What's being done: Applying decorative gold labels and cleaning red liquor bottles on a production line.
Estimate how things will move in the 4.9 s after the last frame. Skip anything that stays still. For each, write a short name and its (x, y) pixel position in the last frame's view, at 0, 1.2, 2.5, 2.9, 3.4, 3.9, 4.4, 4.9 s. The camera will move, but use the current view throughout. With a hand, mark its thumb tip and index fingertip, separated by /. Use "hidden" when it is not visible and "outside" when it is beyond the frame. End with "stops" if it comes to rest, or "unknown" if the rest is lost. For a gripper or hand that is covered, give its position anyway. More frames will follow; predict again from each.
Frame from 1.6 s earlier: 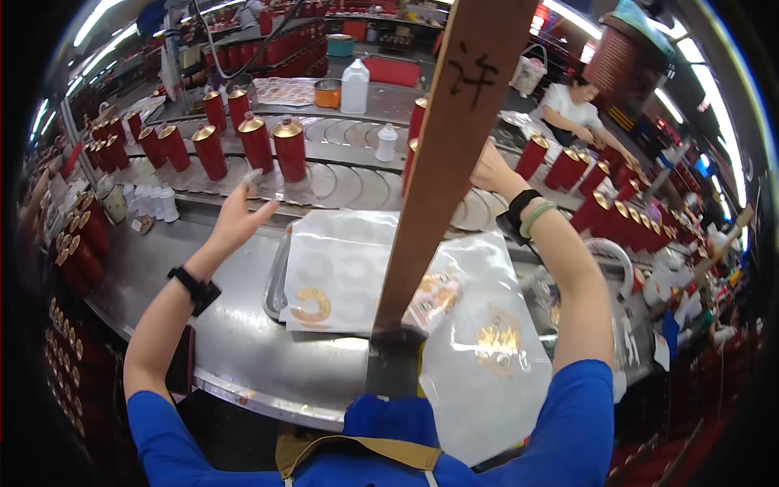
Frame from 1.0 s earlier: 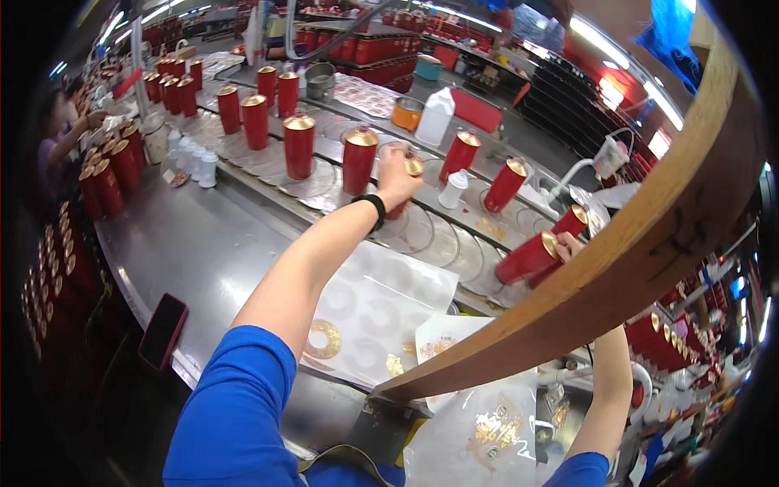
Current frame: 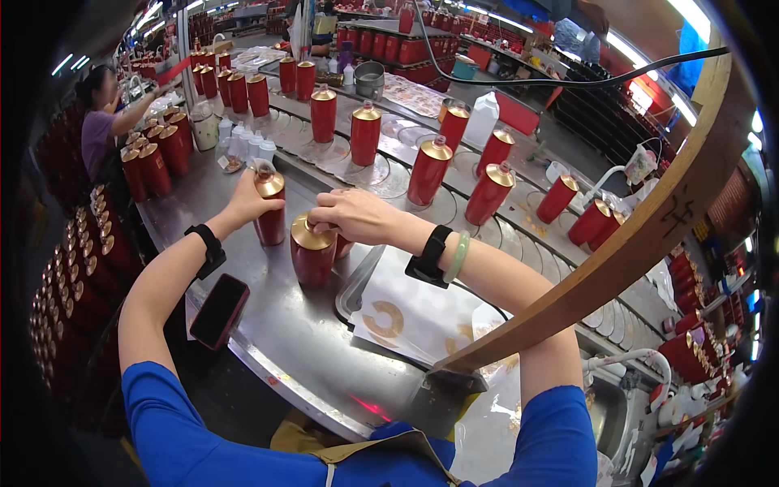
red bottle with gold shoulder: (489, 195) (489, 195) (489, 195) (372, 393) (374, 402) (375, 398) (383, 360) (413, 350)
red bottle with gold shoulder: (428, 170) (513, 231) (290, 310) stops
curved gold label: (467, 331) (467, 331) (467, 331) (467, 331) (459, 317) (471, 291) (482, 339) (499, 436)
left hand: (282, 202)/(267, 171) (532, 226)/(517, 180) (333, 366)/(296, 298) (395, 413)/(373, 369) (396, 413)/(376, 370) (397, 413)/(372, 367) (394, 409)/(382, 342) (399, 319)/(428, 338)
right hand: (327, 227)/(316, 223) (577, 230)/(579, 225) (488, 394)/(486, 381) (469, 310)/(472, 305) (472, 319)/(481, 297) (483, 292)/(513, 276) (545, 288)/(542, 288) (510, 417)/(509, 410)

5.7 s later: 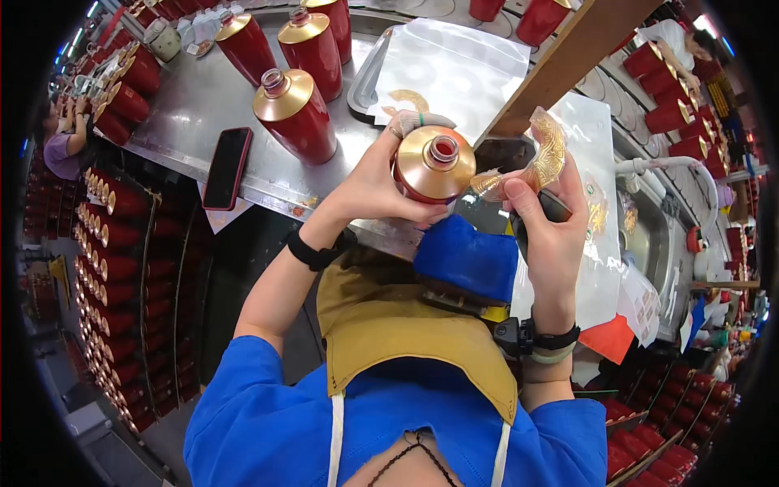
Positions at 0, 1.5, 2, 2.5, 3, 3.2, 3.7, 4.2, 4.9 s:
curved gold label: (536, 161) (455, 162) (455, 161) (455, 161) (455, 160) (455, 160) (455, 159) (454, 157) (453, 149)
dark scraper card: (544, 211) (502, 208) (502, 204) (502, 203) (502, 203) (500, 203) (499, 204) (500, 202) (494, 191)
left hand: (441, 215)/(441, 122) (410, 171)/(384, 133) (407, 168)/(386, 127) (411, 165)/(387, 129) (412, 166)/(386, 135) (408, 166)/(387, 126) (409, 166)/(383, 126) (412, 170)/(387, 121) (415, 143)/(416, 118)
right hand: (507, 181)/(529, 135) (464, 185)/(487, 148) (467, 176)/(486, 145) (466, 176)/(489, 143) (465, 175)/(488, 144) (466, 175)/(487, 145) (465, 175)/(485, 144) (461, 179)/(483, 146) (445, 178)/(470, 132)

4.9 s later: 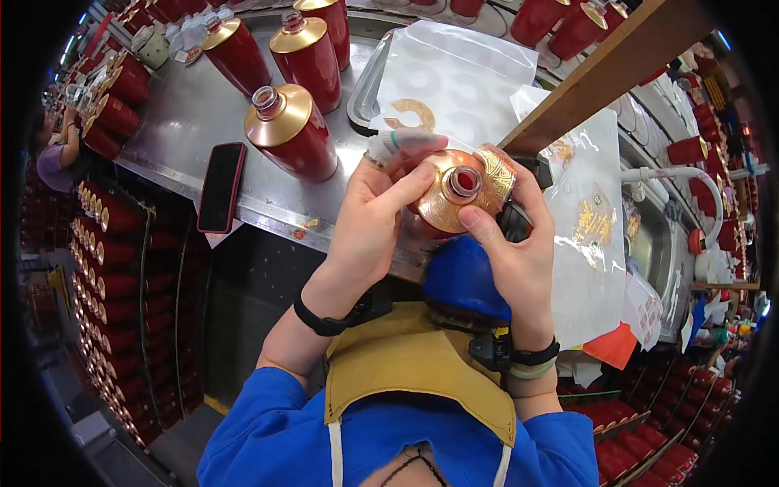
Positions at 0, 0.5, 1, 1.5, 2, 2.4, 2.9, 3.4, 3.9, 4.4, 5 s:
red bottle with gold shoulder: (450, 195) (456, 190) (457, 186) (460, 187) (463, 186) (459, 198) (458, 198) (461, 201) stops
curved gold label: (477, 189) (487, 188) (481, 180) (483, 180) (479, 180) (461, 201) (460, 200) (462, 209) stops
dark scraper card: (512, 223) (514, 234) (528, 214) (530, 214) (531, 216) (545, 222) (505, 231) (521, 231) (523, 228) (522, 227) (519, 243)
left hand: (428, 170)/(427, 139) (478, 221)/(456, 172) (476, 213)/(459, 161) (479, 222)/(471, 174) (479, 212)/(452, 154) (473, 244)/(455, 166) (461, 239)/(454, 177) (446, 204)/(439, 152) (469, 219)/(447, 146) (474, 225)/(449, 147) (492, 222)/(457, 154)
right hand: (461, 210)/(486, 157) (471, 208)/(504, 166) (495, 190)/(501, 164) (494, 191)/(499, 163) (495, 196)/(502, 163) (489, 206)/(513, 166) (457, 217)/(493, 165) (484, 207)/(484, 179) (479, 212)/(484, 177) (478, 211)/(483, 177) (550, 191)/(499, 182)

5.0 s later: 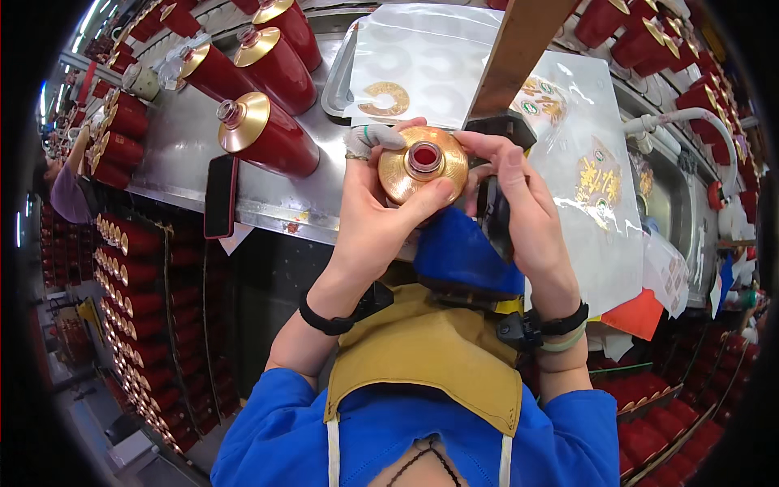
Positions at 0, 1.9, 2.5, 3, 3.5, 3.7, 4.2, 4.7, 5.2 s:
red bottle with gold shoulder: (422, 168) (426, 172) (415, 171) (405, 170) (391, 169) (387, 163) (383, 166) (409, 180) (420, 187)
curved gold label: (422, 178) (432, 176) (416, 173) (409, 165) (392, 162) (391, 160) (387, 156) (410, 176) (423, 187)
dark scraper card: (492, 205) (499, 155) hidden hidden hidden hidden hidden hidden (418, 219)
left hand: (451, 184)/(410, 122) (442, 209)/(424, 137) (436, 198)/(392, 137) (394, 172)/(378, 144) (401, 182)/(392, 141) (406, 174)/(388, 148) (416, 186)/(379, 151) (435, 208)/(385, 152) (453, 224)/(409, 156)
right hand: (515, 143)/(463, 144) (478, 179)/(483, 106) (435, 263)/(429, 255) (423, 275)/(422, 265) (409, 273)/(415, 261) (415, 249)/(419, 235) (415, 247)/(423, 241) (435, 259)/(407, 243) (467, 234)/(435, 219)

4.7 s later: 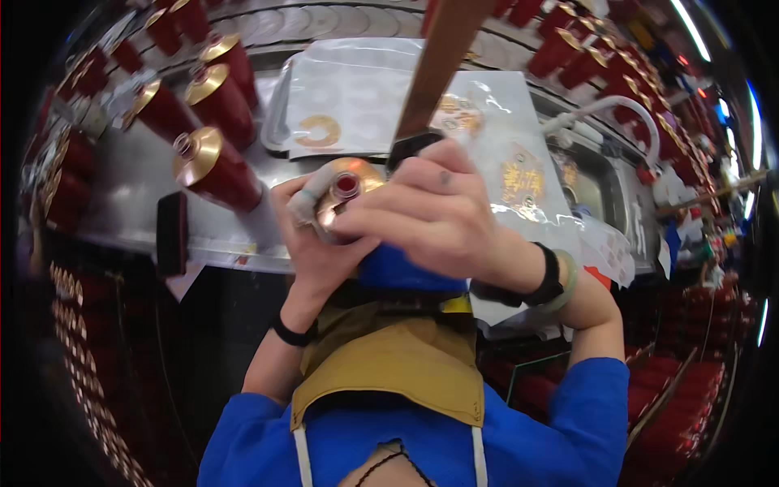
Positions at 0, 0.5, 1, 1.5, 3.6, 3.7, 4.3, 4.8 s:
curved gold label: (348, 195) (360, 203) (355, 202) (352, 200) (362, 208) (356, 209) (350, 192) (353, 189)
dark scraper card: hidden (360, 225) hidden hidden (299, 138) (360, 94) (369, 200) (389, 190)
left hand: (373, 222)/(324, 175) (391, 233)/(346, 176) (376, 226)/(327, 166) (382, 235)/(346, 168) (378, 245)/(346, 171) (372, 246)/(338, 169) (371, 228)/(333, 162) (375, 230)/(335, 158)
right hand: (379, 259)/(353, 246) (404, 233)/(375, 221) (405, 243)/(374, 239) (408, 252)/(385, 260) (324, 145)/(305, 136) (375, 102)/(361, 83) (406, 225)/(386, 215) (411, 220)/(395, 216)

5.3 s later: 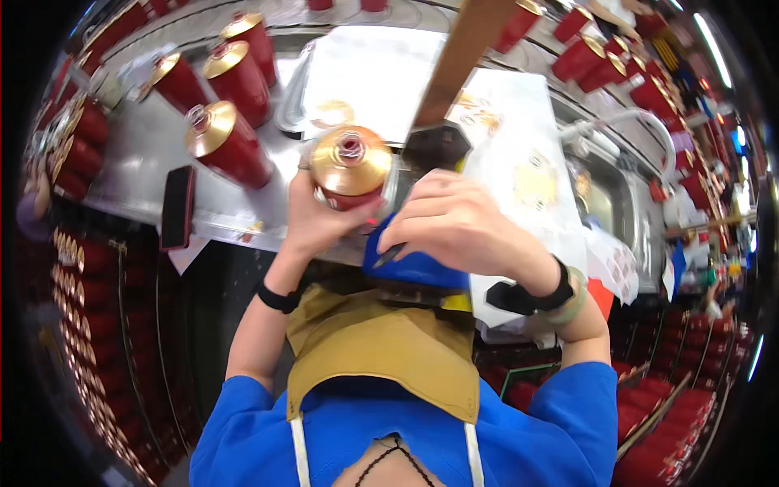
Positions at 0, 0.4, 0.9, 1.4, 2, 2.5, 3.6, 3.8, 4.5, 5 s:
red bottle with gold shoulder: (351, 168) (408, 213) (433, 213) (425, 212) (421, 214) hidden (422, 214) (424, 213) (434, 211) (435, 214)
curved gold label: (351, 166) (407, 142) hidden hidden hidden hidden hidden hidden hidden hidden
gold lettered label with green logo: (536, 183) (536, 183) (536, 183) (533, 181) (545, 181) (543, 181) (543, 168) (543, 186) (538, 200) (492, 233)
dark scraper card: (389, 254) (431, 237) (469, 220) hidden hidden hidden (560, 185) (557, 193) (557, 203) (556, 218)
left hand: (379, 202)/(340, 141) (403, 181)/(399, 156) (447, 162)/(434, 171) (438, 228)/(407, 172) (432, 227)/(401, 175) unknown
right hand: (406, 234)/(392, 227) (405, 253)/(441, 164) (452, 207)/(457, 179) (544, 210)/(543, 189) (524, 202)/(532, 179) (531, 200)/(535, 178) (542, 186)/(557, 180) (534, 204)/(557, 179) (580, 165)/(583, 165) (507, 219)/(517, 183)

